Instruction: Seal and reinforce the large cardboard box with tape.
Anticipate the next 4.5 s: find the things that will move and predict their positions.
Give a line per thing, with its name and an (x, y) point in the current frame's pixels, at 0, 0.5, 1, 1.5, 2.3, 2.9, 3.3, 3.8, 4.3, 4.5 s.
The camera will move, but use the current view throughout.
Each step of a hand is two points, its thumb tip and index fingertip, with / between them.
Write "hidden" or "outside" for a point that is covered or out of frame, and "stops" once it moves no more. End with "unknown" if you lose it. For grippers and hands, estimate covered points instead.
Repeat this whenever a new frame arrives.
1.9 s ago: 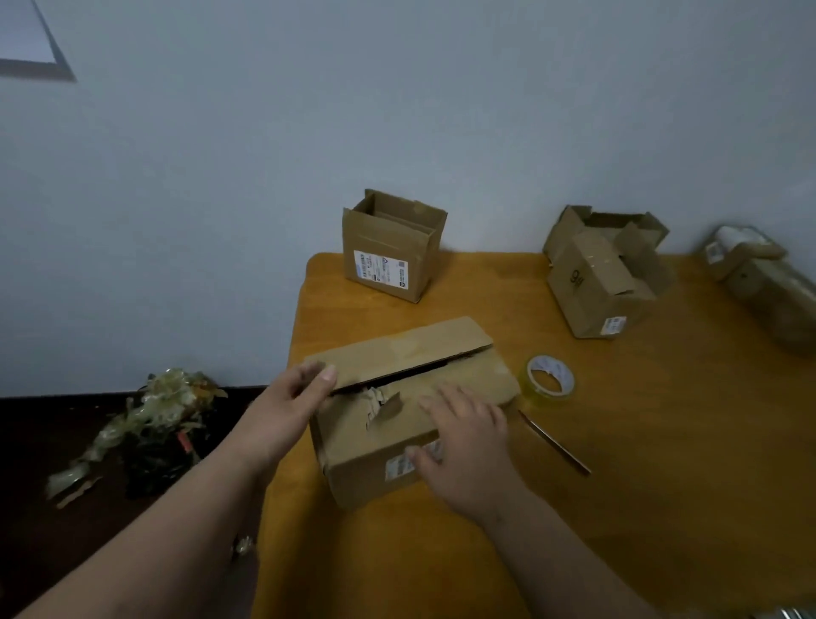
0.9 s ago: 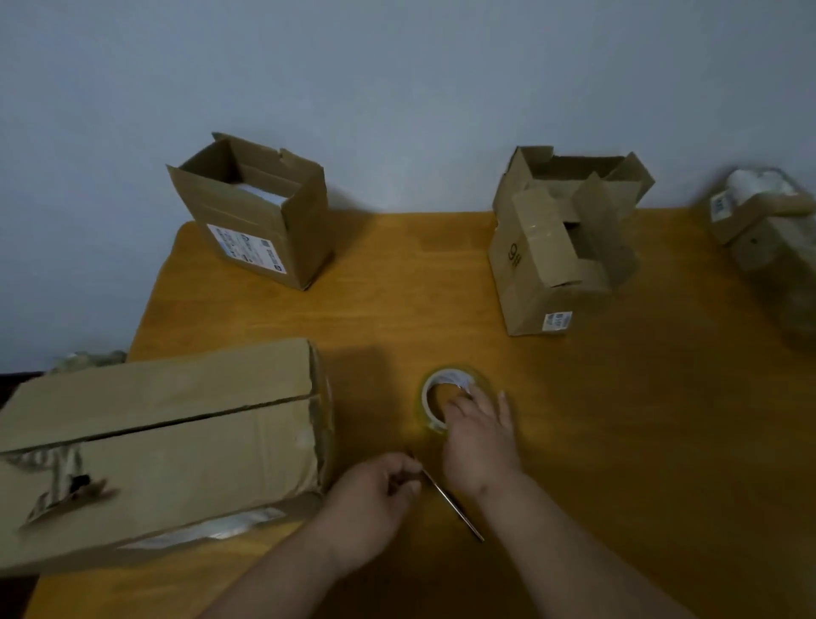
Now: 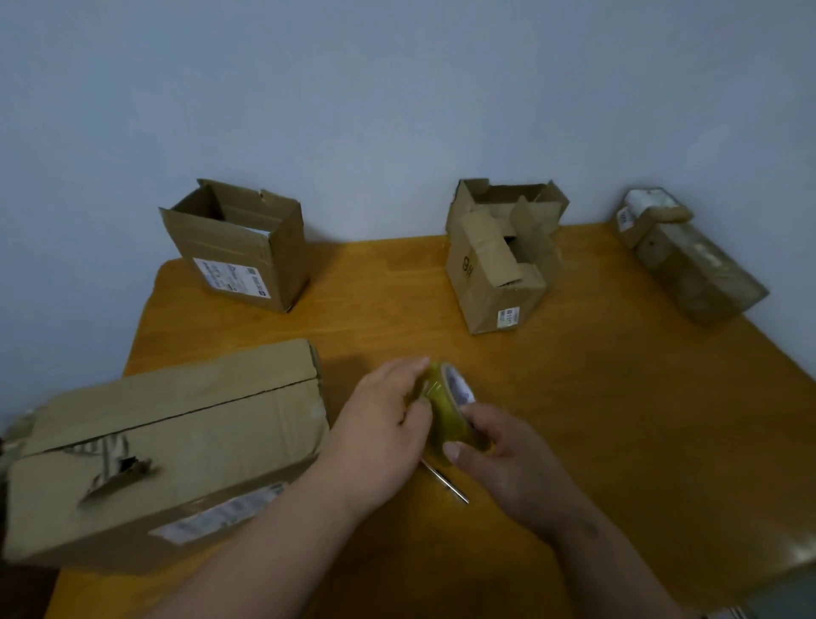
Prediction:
roll of clear yellowish tape: (447, 406) outside outside outside outside outside (458, 547) (410, 583) stops
slim metal craft knife: (445, 481) (445, 481) (445, 481) (445, 481) (445, 481) (445, 481) (445, 481) (445, 481) (430, 428) (399, 502)
left hand: (422, 392)/(427, 345) (295, 519)/(290, 548) (144, 588)/outside (205, 603)/outside (159, 555)/(151, 584) (294, 534)/(279, 551) (335, 532)/(321, 547) (282, 572)/(277, 526) (276, 563)/(248, 522) (264, 569)/(267, 562)
right hand: (441, 443)/(444, 439) outside outside outside/(328, 596) outside (407, 576)/(418, 581) (420, 574)/(423, 537) (448, 474)/(460, 460) (451, 448)/(445, 441) (416, 528)/(398, 540)

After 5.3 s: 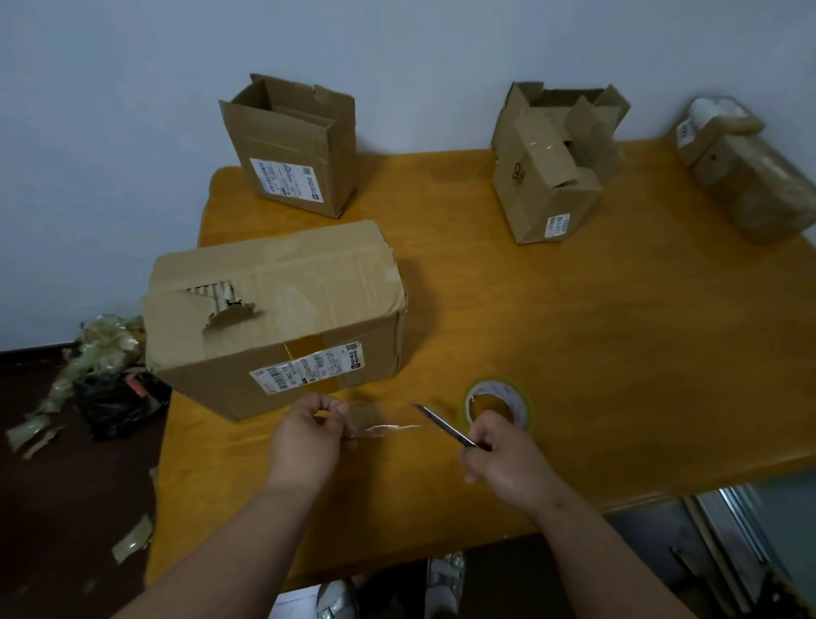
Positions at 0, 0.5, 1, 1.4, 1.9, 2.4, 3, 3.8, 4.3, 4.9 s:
slim metal craft knife: (450, 429) (458, 430) (446, 429) (428, 427) (429, 445) (423, 446) (436, 486) (473, 462) stops
cut strip of clear tape: hidden hidden hidden hidden hidden hidden (307, 427) (307, 444) (268, 422) (312, 380)
left hand: (342, 406)/(347, 413) (337, 409)/(344, 417) (334, 411)/(343, 418) (363, 408)/(368, 419) (330, 403)/(338, 412) (382, 427)/(386, 443) (281, 414)/(290, 423) (271, 416)/(280, 428) (196, 392)/(208, 403) (246, 328)/(165, 235)
right hand: (462, 449)/(467, 448) (465, 440)/(442, 408) (458, 436)/(428, 412) (448, 437)/(422, 424) (457, 443)/(419, 432) (447, 443)/(417, 430) (458, 486)/(435, 482) (328, 433)/(331, 416) (326, 403)/(319, 404) (323, 353)/(309, 363)

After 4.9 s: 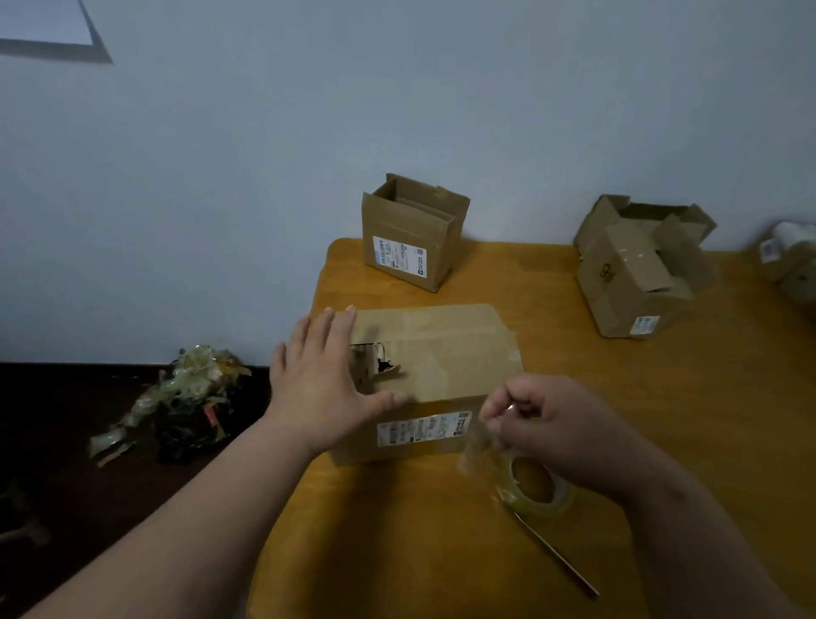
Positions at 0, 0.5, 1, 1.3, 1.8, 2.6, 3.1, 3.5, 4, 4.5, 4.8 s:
cut strip of clear tape: (479, 443) (395, 408) (427, 377) (438, 365) (425, 402) (407, 407) (418, 364) (453, 330) (436, 353) (414, 386) (400, 396)
left hand: (406, 387)/(350, 303) (386, 370)/(372, 333) (385, 382)/(373, 318) (402, 393)/(363, 343) (405, 393)/(367, 350) (403, 395)/(373, 354) (410, 384)/(383, 342) (373, 299)/(397, 320) (415, 368)/(417, 356) (387, 425)/(393, 414) (373, 424)/(378, 405)
right hand: (488, 421)/(480, 427) (418, 390)/(418, 398) (454, 366)/(455, 368) (464, 344)/(472, 355) (437, 381)/(439, 379) (402, 396)/(404, 379) (419, 343)/(420, 341) (468, 305)/(467, 310) (473, 308)/(470, 316) (436, 357)/(443, 356) (420, 362)/(426, 360)

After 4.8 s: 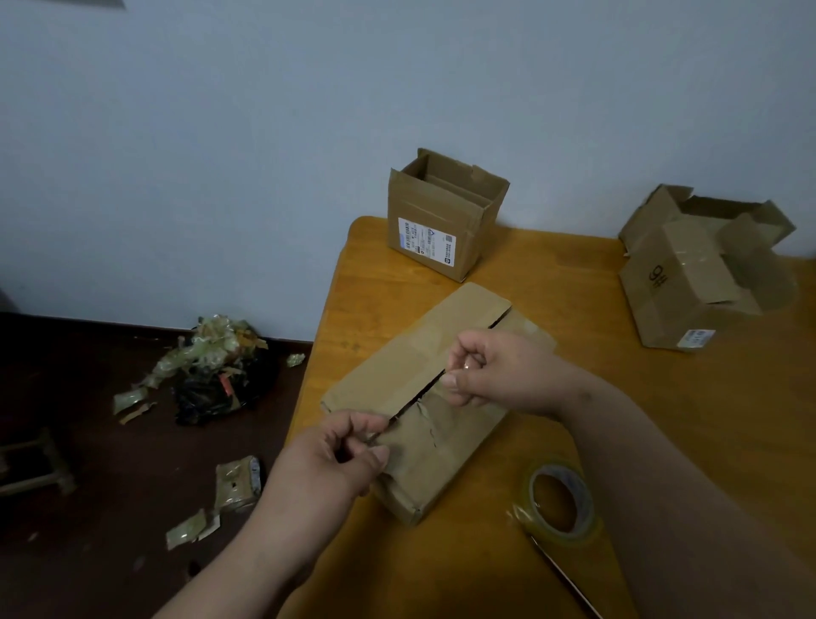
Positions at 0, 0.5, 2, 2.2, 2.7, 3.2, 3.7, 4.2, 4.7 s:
large cardboard box: (436, 398) (436, 398) (436, 398) (436, 398) (441, 399) (450, 400) (457, 399) (458, 398) (467, 403)
cut strip of clear tape: (418, 416) (423, 418) (431, 421) (431, 422) (429, 427) (410, 415) (417, 407) (427, 395) (434, 399)
left hand: (385, 448)/(393, 426) (397, 438)/(388, 425) (392, 438)/(376, 414) (391, 444)/(374, 422) (394, 452)/(375, 426) (351, 388)/(343, 395) (392, 397)/(347, 343) (451, 408)/(404, 332) (442, 405)/(415, 412)
right hand: (443, 377)/(450, 376) (448, 378)/(449, 374) (473, 370)/(468, 357) (480, 379)/(475, 384) (456, 431)/(460, 381) (438, 450)/(453, 390) (464, 386)/(459, 352) (440, 406)/(440, 353) (438, 395)/(459, 378)

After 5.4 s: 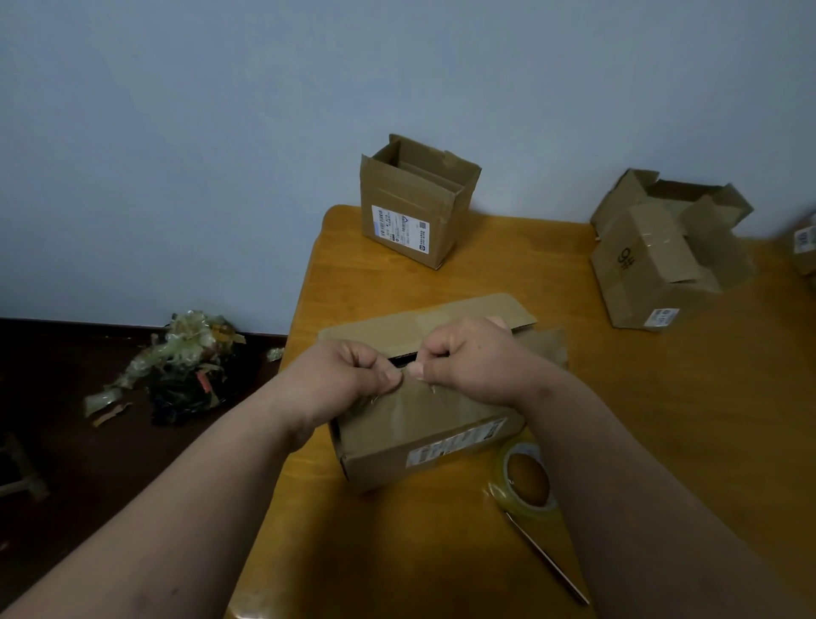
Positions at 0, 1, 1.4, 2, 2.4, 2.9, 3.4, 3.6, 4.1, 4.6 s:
large cardboard box: (436, 389) (435, 387) (434, 386) (436, 387) (436, 389) (429, 386) (432, 372) (434, 360) stops
roll of clear yellowish tape: (525, 479) (525, 479) (525, 479) (525, 479) (525, 479) (525, 479) (525, 479) (525, 479) (558, 479) (574, 471)
cut strip of clear tape: (403, 389) (402, 384) (401, 380) (405, 384) (402, 386) (381, 339) stops
left hand: (401, 376)/(402, 392) (358, 375)/(358, 406) (351, 367)/(358, 369) (362, 378)/(377, 379) (385, 363)/(379, 393) (340, 324)/(315, 307) (407, 390)/(362, 304) (406, 355)/(352, 290) (452, 487)/(454, 468) (478, 485)/(472, 454)
right hand: (408, 358)/(432, 379) (467, 339)/(454, 337) (457, 363)/(452, 354) (442, 354)/(472, 373) (414, 346)/(450, 368) (480, 332)/(504, 294) (507, 324)/(521, 300) (576, 349)/(572, 336) (517, 513)/(515, 491) (528, 500)/(523, 475)

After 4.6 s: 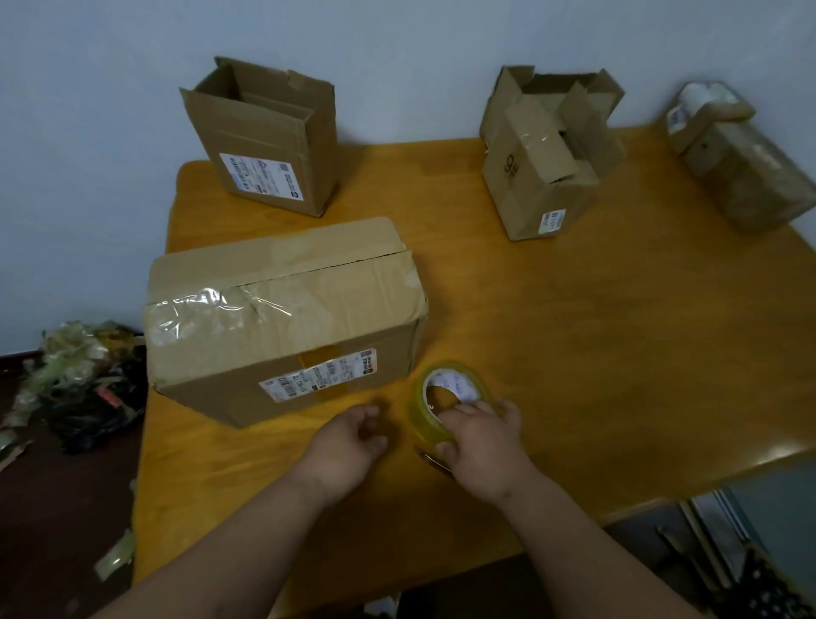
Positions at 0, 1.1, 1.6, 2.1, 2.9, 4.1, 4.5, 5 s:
roll of clear yellowish tape: (449, 402) (436, 416) (335, 448) (123, 554) (158, 244) (17, 189) outside (38, 192)
left hand: (385, 434)/(379, 404) (397, 411)/(398, 419) (290, 420)/(293, 431) outside (19, 318)/(26, 331) (157, 327)/(162, 335) (155, 332)/(140, 305) (213, 324)/(149, 233)
right hand: (438, 434)/(433, 411) (421, 445)/(421, 432) (314, 460)/(339, 445) (143, 562)/(215, 508) (155, 236)/(163, 213) (23, 188)/(100, 186) outside/(69, 179) (47, 204)/(91, 192)

